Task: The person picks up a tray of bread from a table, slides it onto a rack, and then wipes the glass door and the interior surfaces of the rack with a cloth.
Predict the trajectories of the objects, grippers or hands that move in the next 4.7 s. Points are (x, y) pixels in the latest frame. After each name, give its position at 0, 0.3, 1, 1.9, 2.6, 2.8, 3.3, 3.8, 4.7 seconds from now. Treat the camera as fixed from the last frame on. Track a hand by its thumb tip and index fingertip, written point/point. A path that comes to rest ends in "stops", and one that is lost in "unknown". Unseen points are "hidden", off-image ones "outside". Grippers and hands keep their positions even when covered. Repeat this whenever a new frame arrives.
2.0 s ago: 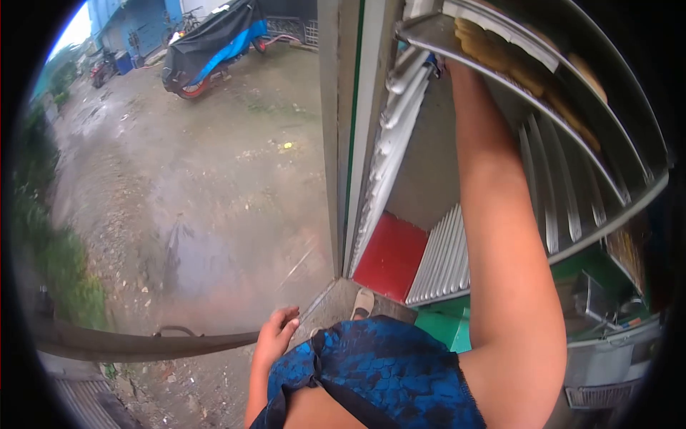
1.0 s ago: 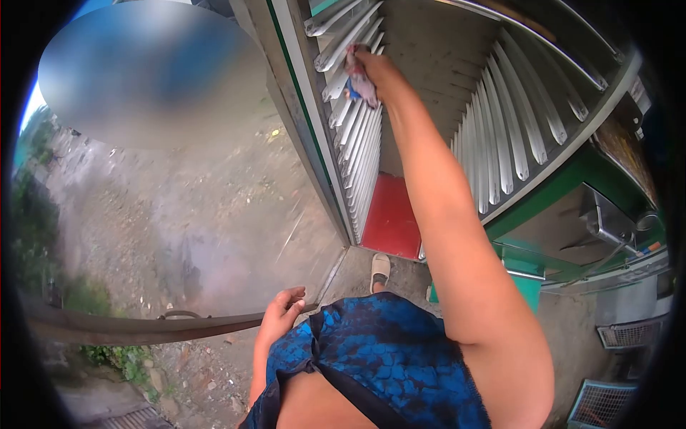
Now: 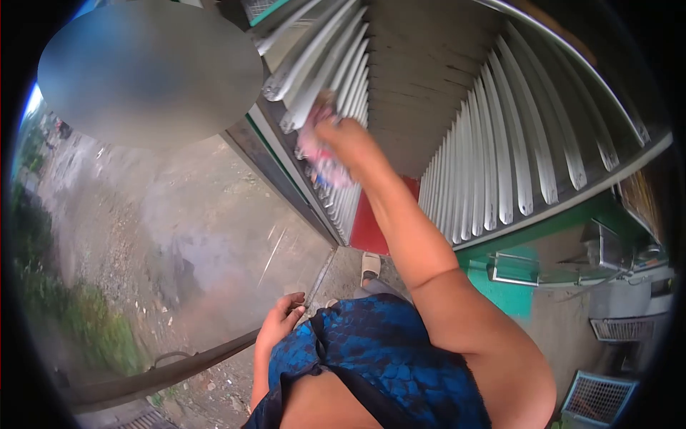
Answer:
pink and blue patterned cloth: (322, 145) (389, 85) (328, 169) (363, 80) (371, 120) (369, 80) (367, 81) (351, 130) (361, 100)
left hand: (303, 309)/(301, 297) (305, 306)/(303, 294) (315, 313)/(314, 300) (307, 312)/(305, 302) (317, 306)/(316, 296) (303, 314)/(300, 304) (290, 321)/(286, 313) (318, 318)/(316, 307) (312, 316)/(308, 307)
right hand: (315, 125)/(316, 136) (396, 69)/(386, 73) (315, 154)/(312, 161) (357, 62)/(355, 67) (384, 104)/(371, 107) (382, 66)/(370, 67) (379, 64)/(372, 69) (345, 114)/(341, 116) (358, 88)/(356, 90)

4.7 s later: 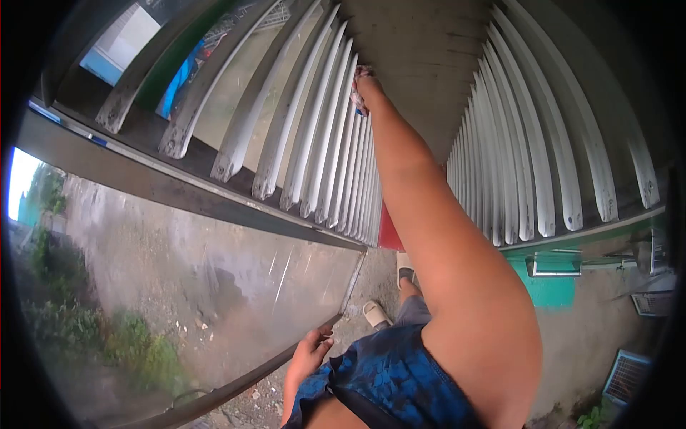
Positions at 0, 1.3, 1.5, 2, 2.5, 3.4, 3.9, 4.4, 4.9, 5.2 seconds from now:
pink and blue patterned cloth: (359, 90) (363, 130) (355, 183) (383, 111) (362, 177) (371, 141) (370, 253) (370, 194) (395, 215) (451, 28)
left hand: (331, 341)/(328, 331) (333, 345)/(333, 335) (339, 340)/(339, 329) (334, 340)/(332, 329) (339, 347)/(339, 338) (349, 345)/(349, 339) (349, 340)/(349, 333) (344, 345)/(345, 338) (348, 344)/(346, 337) (352, 332)/(353, 323)
right hand: (353, 78)/(352, 81) (354, 122)/(357, 128) (345, 187)/(351, 200) (386, 100)/(377, 108) (355, 174)/(359, 183) (364, 132)/(363, 141) (363, 243)/(370, 248) (362, 190)/(366, 193) (398, 218)/(395, 217) (433, 34)/(438, 23)

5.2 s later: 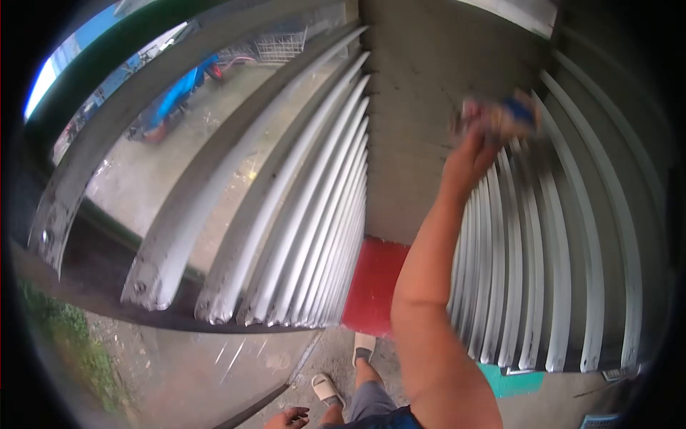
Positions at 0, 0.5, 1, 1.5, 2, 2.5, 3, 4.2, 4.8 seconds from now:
pink and blue patterned cloth: (497, 118) (411, 109) (503, 86) outside (411, 105) (510, 17) (486, 110) (392, 182) (500, 130)
left hand: (305, 421)/(306, 411) (322, 399)/(321, 389) (322, 394)/(324, 383) (334, 392)/(332, 383) (324, 399)/(323, 391) (316, 412)/(316, 402) (315, 416)/(314, 408) (319, 404)/(317, 399) (315, 406)/(312, 400)
right hand: (477, 121)/(482, 108) (400, 126)/(411, 105) (502, 96)/(509, 82) outside (402, 118)/(389, 101) (508, 33)/(516, 4) (471, 121)/(477, 100) (387, 194)/(380, 182) (462, 102)/(488, 89)

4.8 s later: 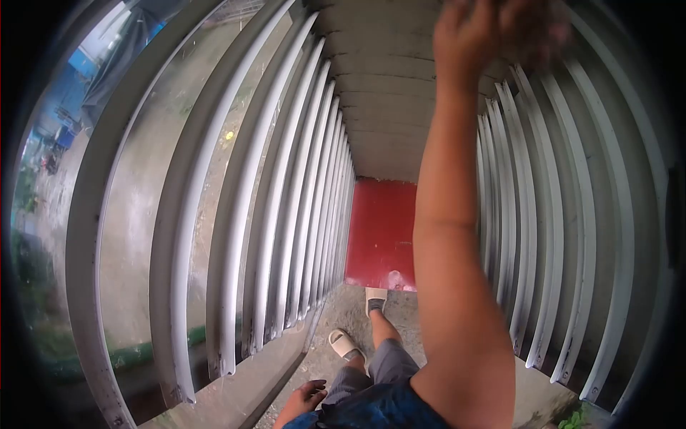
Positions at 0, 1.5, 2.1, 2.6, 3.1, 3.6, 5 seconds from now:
pink and blue patterned cloth: (525, 30) (433, 147) (422, 116) (405, 107) (394, 138) hidden outside
left hand: (325, 393)/(322, 383) (321, 376)/(319, 371) (326, 369)/(323, 365) (329, 362)/(326, 358) (333, 366)/(330, 363) (335, 365)/(333, 362) (340, 360)/(338, 357)
right hand: outside (418, 141)/(443, 148) (400, 126)/(413, 106) (373, 109)/(388, 92) (381, 145)/(381, 131) unknown

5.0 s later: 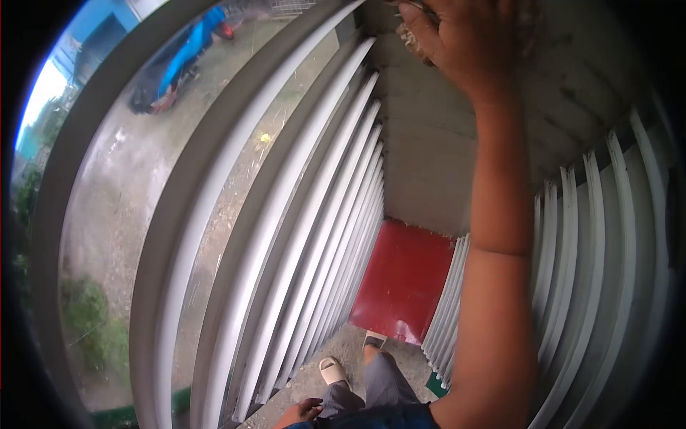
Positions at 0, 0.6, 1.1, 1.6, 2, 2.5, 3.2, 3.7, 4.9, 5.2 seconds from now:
pink and blue patterned cloth: (466, 27) (497, 23) (436, 105) (424, 145) (414, 177) (410, 200) (427, 233) (557, 164) (467, 168) (448, 162)
left hand: (324, 408)/(323, 403) (324, 402)/(322, 396) (315, 410)/(314, 405) (315, 416)/(315, 411) (318, 414)/(318, 410) (320, 409)/(318, 405) (315, 415)/(314, 409) (370, 390)/(375, 377) (386, 298)/(385, 275) (386, 298)/(385, 278)
right hand: (416, 1)/outside outside (401, 111)/(395, 84) (398, 151)/(395, 136) (395, 179)/(390, 169) (404, 204)/(389, 194) (434, 224)/(430, 223) (484, 84)/(510, 53) (458, 171)/(478, 164) (423, 157)/(429, 152)

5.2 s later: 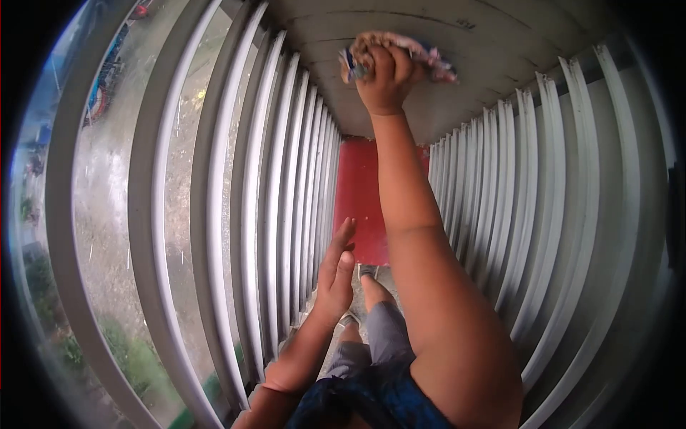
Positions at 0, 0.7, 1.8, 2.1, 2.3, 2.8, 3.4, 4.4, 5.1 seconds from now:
pink and blue patterned cloth: (397, 58) (404, 130) (446, 101) (402, 131) (411, 129) (480, 43) (435, 123) (359, 115) hidden
left hand: (347, 253)/(345, 220) (341, 256)/(339, 228) (348, 269)/(349, 246) (344, 273)/(345, 251) (343, 276)/(346, 254) (347, 280)/(351, 261) (350, 293)/(354, 273) (340, 310)/(345, 289) (342, 314)/(346, 293)
right hand: (361, 57)/(366, 49) (393, 136)/(391, 125) (417, 90)/(455, 88) (409, 120)/(402, 113) (422, 112)/(414, 106) (437, 33)/(469, 17) (417, 115)/(431, 110) (379, 108)/(363, 99) (358, 89)/(371, 67)

